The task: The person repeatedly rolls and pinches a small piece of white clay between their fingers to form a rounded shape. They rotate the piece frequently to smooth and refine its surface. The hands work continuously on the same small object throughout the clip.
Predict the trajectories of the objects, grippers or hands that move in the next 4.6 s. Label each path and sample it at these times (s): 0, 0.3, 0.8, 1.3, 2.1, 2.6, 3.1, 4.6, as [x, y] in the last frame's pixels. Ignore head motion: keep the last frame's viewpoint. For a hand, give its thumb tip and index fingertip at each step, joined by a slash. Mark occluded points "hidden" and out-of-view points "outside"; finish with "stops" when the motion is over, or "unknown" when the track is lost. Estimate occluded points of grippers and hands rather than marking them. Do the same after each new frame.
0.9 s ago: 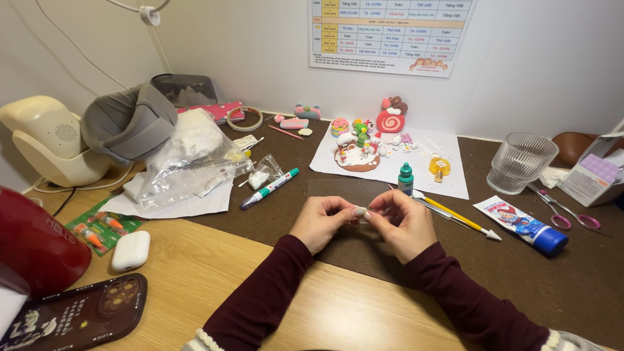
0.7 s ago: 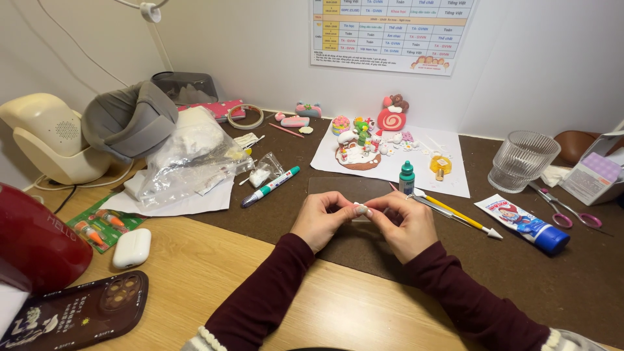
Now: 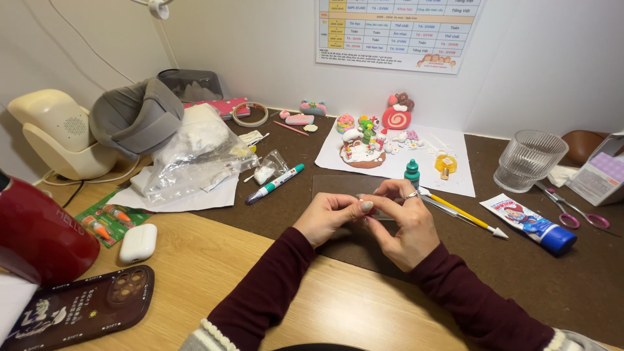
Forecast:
left hand: [369, 204]/[370, 213] [378, 214]/[375, 220] [381, 215]/[376, 221] [381, 217]/[376, 223] [380, 217]/[376, 223] [377, 212]/[377, 216] [367, 212]/[363, 223] [366, 203]/[367, 212]

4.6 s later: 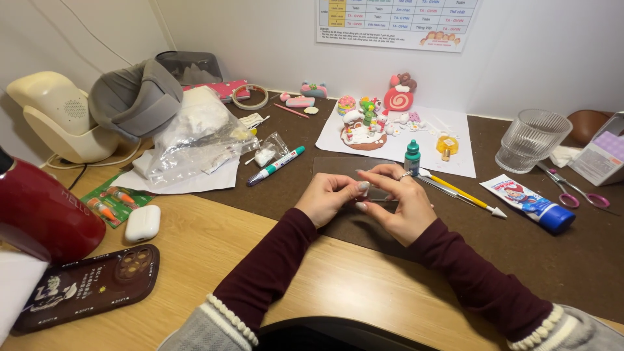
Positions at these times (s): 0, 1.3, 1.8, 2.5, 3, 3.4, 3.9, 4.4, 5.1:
right hand: [361, 206]/[358, 172] [373, 198]/[370, 191] [375, 197]/[364, 178] [369, 206]/[362, 183] [369, 200]/[374, 201] [377, 188]/[380, 206] [374, 190]/[365, 187] [368, 205]/[364, 180] [369, 198]/[364, 180]

